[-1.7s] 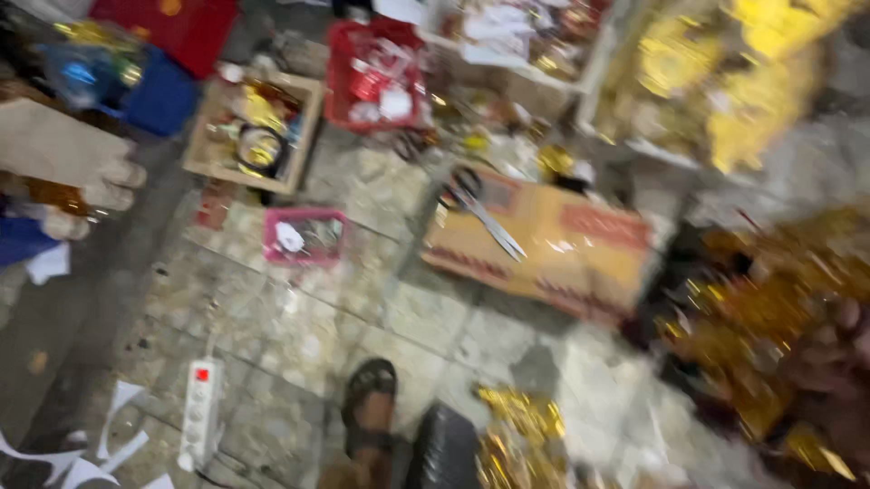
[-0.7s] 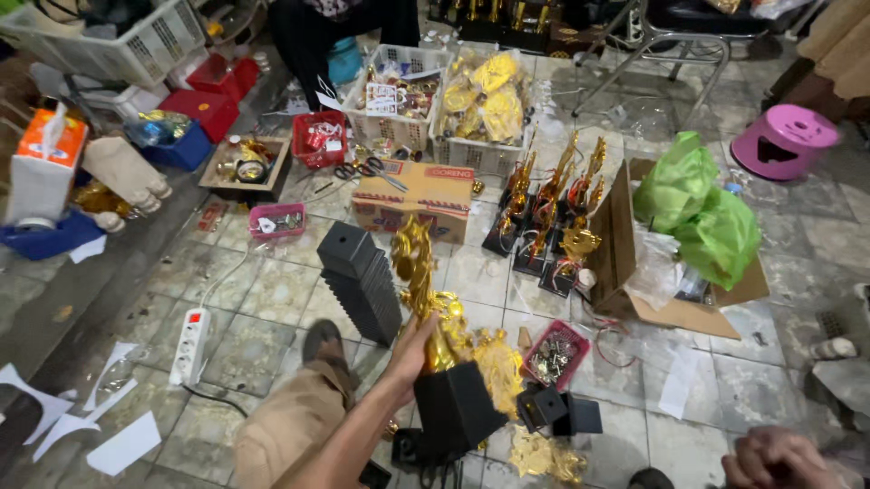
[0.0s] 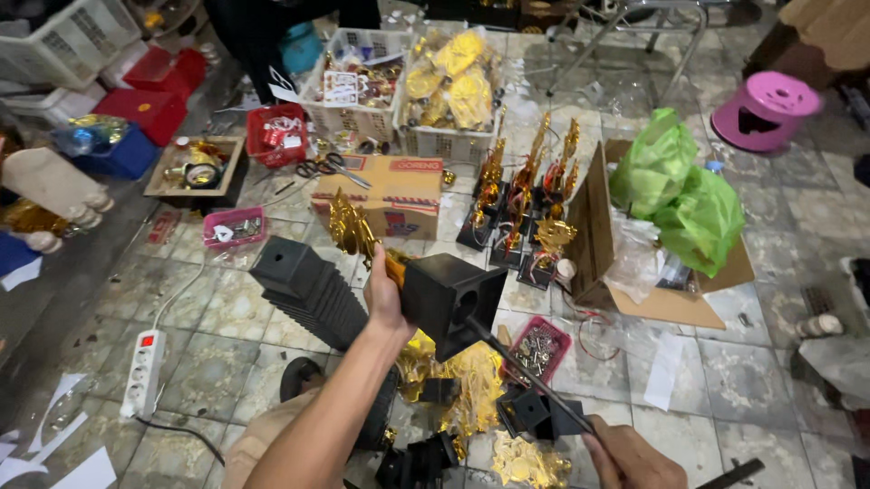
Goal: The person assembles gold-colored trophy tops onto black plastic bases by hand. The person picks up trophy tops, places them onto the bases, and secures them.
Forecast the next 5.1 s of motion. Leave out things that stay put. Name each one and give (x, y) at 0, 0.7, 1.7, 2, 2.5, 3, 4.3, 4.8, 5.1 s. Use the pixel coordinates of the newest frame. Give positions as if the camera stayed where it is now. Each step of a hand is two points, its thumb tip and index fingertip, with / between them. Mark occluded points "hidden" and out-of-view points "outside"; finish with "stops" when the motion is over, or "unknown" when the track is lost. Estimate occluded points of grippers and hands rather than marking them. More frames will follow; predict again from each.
gold trophy on black base: (401, 272) (435, 303) (444, 320) (441, 311) (445, 310) (446, 300) (506, 398) (659, 372) (655, 354)
black T-handle socket wrench: (557, 401) (568, 413) (548, 458) (554, 447) (549, 453) (544, 444) outside stops
left hand: (378, 244)/(410, 256) (417, 273)/(428, 289) (459, 306)/(467, 313) (467, 296)/(450, 312) (466, 301)/(463, 312) (465, 296)/(450, 308) (497, 411)/(507, 377) (517, 438)/(514, 413) (495, 431)/(493, 413)
right hand: (589, 435)/(588, 423) (591, 445)/(587, 426) outside/(550, 472) outside/(569, 457) outside/(559, 470) (566, 487)/outside (573, 408)/(577, 356) (684, 362)/(687, 364) (696, 356)/(703, 348)

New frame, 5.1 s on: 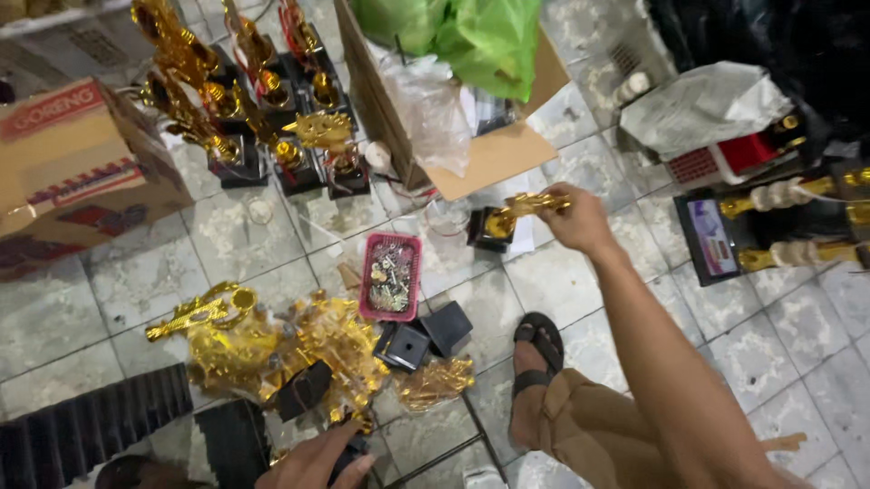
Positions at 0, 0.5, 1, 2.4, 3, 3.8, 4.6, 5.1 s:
clear plastic bag: (435, 383) (435, 383) (435, 383) (435, 383) (435, 383) (434, 392) (372, 443) outside
gold star trophy top: hidden hidden hidden hidden hidden (437, 389) (381, 428) outside
small metal socket tube: hidden hidden hidden hidden hidden hidden (434, 412) (494, 447)
left hand: (367, 456)/(361, 423) outside/(206, 447) outside outside/(200, 451) outside outside outside outside
right hand: (541, 211)/(545, 196) (504, 334)/(493, 334) outside/(394, 477) (396, 271)/(402, 263) (413, 358)/(408, 364) (442, 401)/(445, 364) (390, 442)/(425, 442) (412, 438)/(403, 398)

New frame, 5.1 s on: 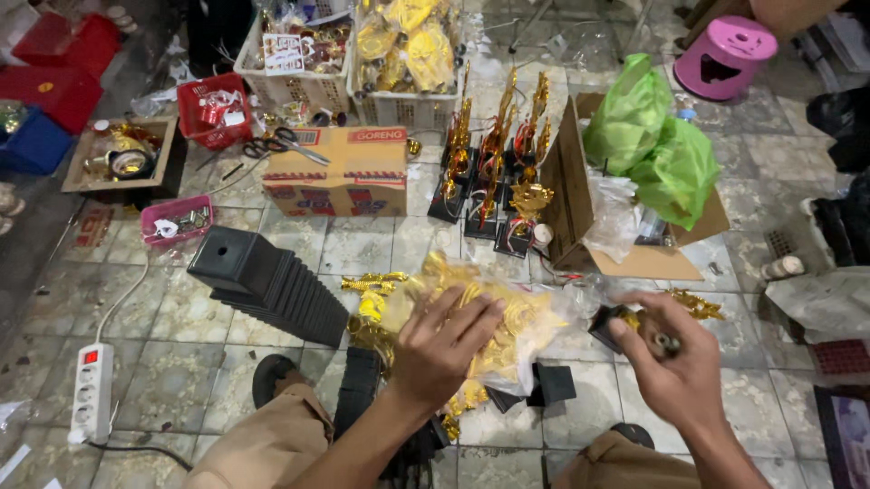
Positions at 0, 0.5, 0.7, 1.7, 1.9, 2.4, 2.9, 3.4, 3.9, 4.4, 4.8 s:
clear plastic bag: (489, 323) (498, 312) (505, 321) (528, 424) (489, 428) (503, 401) (500, 399) (496, 391) (495, 387) (488, 387) (501, 373)
gold star trophy top: (496, 323) (502, 312) (508, 321) (528, 424) (489, 428) (507, 400) (503, 398) (499, 394) (495, 389) (490, 386) (495, 375)
small metal socket tube: (665, 345) (597, 359) (596, 359) (593, 393) (589, 400) hidden hidden hidden hidden hidden (615, 349)
left hand: (494, 322)/(501, 306) (519, 320)/(533, 306) (524, 332)/(542, 315) (522, 380)/(542, 339) (529, 396)/(537, 400) (531, 377)/(503, 379) (539, 376)/(493, 376) (526, 364)/(487, 368) (528, 357)/(489, 369) (517, 350)/(480, 358) (513, 340)/(467, 349)
right hand: (608, 325)/(609, 302) (565, 359)/(557, 332) (567, 364)/(561, 340) (567, 407)/(566, 414) (545, 416)/(548, 411) (564, 418)/(546, 395) (548, 405)/(549, 389) (535, 389)/(536, 380) (536, 397)/(534, 386) (539, 397)/(537, 395) (575, 344)/(572, 333)

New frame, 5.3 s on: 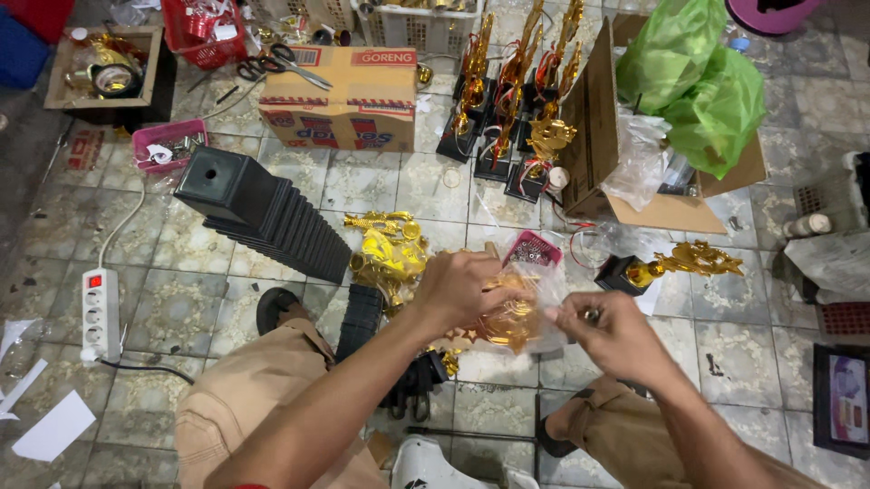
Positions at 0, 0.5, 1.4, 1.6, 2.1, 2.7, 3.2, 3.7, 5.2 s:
clear plastic bag: (514, 312) (514, 320) (535, 288) (509, 278) (410, 352) (382, 348) stops
gold star trophy top: (503, 316) (507, 320) (553, 290) (565, 288) (611, 289) (561, 264) (572, 266) (635, 326) (700, 249)
gold star trophy top: hidden hidden hidden hidden hidden (549, 274) (548, 273) (554, 280) (467, 310)
small metal socket tube: (591, 315) (614, 305) (638, 304) (663, 301) (709, 297) (673, 306) (644, 312) hidden (761, 280)
left hand: (525, 293)/(496, 288) (521, 299)/(489, 296) (461, 238)/(469, 262) (444, 233)/(449, 247) (519, 323)/(491, 252) (561, 330)/(567, 319) (544, 296)/(545, 294) (563, 323)/(557, 312) (487, 333)/(471, 331)
right hand: (554, 314)/(555, 335) (576, 308)/(565, 303) (584, 293)/(584, 303) (619, 280)/(620, 306) (657, 281)/(654, 303) (614, 290)/(589, 291) (597, 286)/(597, 289) (662, 282)/(635, 283) (728, 251)/(739, 296)

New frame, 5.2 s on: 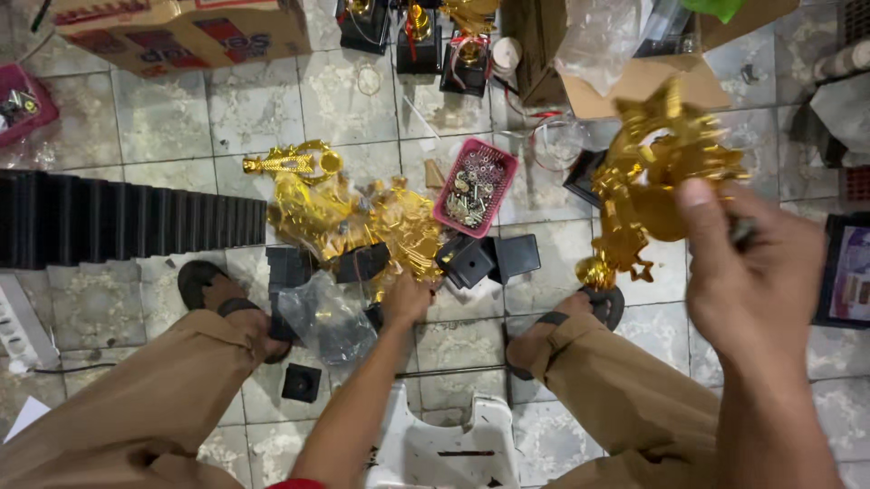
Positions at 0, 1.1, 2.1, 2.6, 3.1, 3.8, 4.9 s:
gold star trophy top: (652, 183) (167, 243) (229, 183) (243, 183) (219, 171) (245, 193) (232, 194)
metal bolt: hidden (407, 269) (387, 230) (378, 213) (377, 206) (375, 194) (388, 193)
small metal socket tube: (741, 231) hidden hidden (411, 224) hidden hidden (431, 201)
left hand: (432, 275)/(419, 272) (298, 248)/(316, 222) (321, 176)/(362, 181) (337, 181)/(351, 220) (311, 158)/(327, 197) (346, 176)/(375, 205) (335, 181)/(369, 227)
right hand: (694, 184)/(706, 255) (407, 293)/(411, 261) (415, 197)/(405, 189) (363, 220)/(365, 206) (427, 200)/(447, 185) (380, 189)/(380, 153) (378, 195)/(386, 186)

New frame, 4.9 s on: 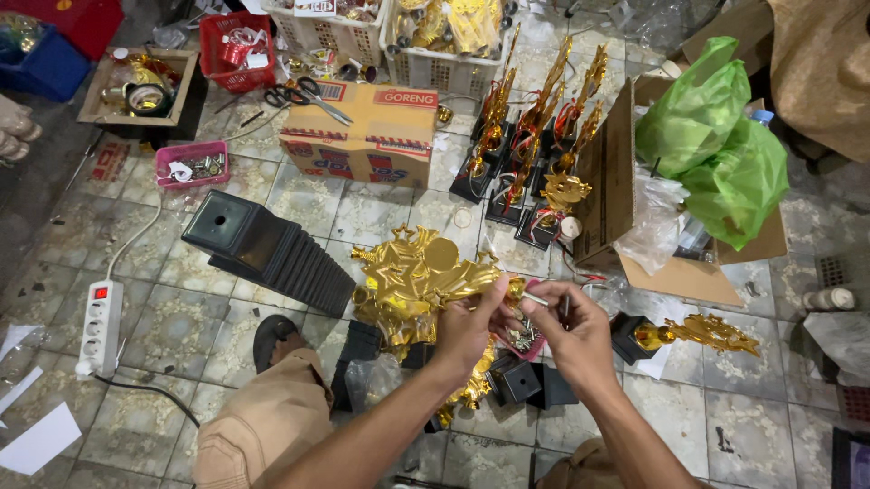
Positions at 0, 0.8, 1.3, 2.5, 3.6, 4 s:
gold star trophy top: (430, 272) (428, 270) (423, 263) (402, 249) (401, 238) (402, 235)
metal bolt: (534, 297) (531, 294) (518, 290) (492, 268) (491, 273) (497, 277)
small metal socket tube: (564, 310) (565, 307) hidden (545, 289) (533, 298) (539, 305)
left hand: (506, 281)/(511, 317) (504, 280)/(515, 281) (497, 272)/(507, 284) (459, 251)/(477, 252) (465, 252)/(481, 255) (472, 257)/(485, 261)
right hand: (528, 297)/(532, 293) (531, 303)/(539, 285) (573, 295)/(557, 274) (570, 311)/(576, 301) (550, 319)/(553, 308) (567, 309)/(554, 345)

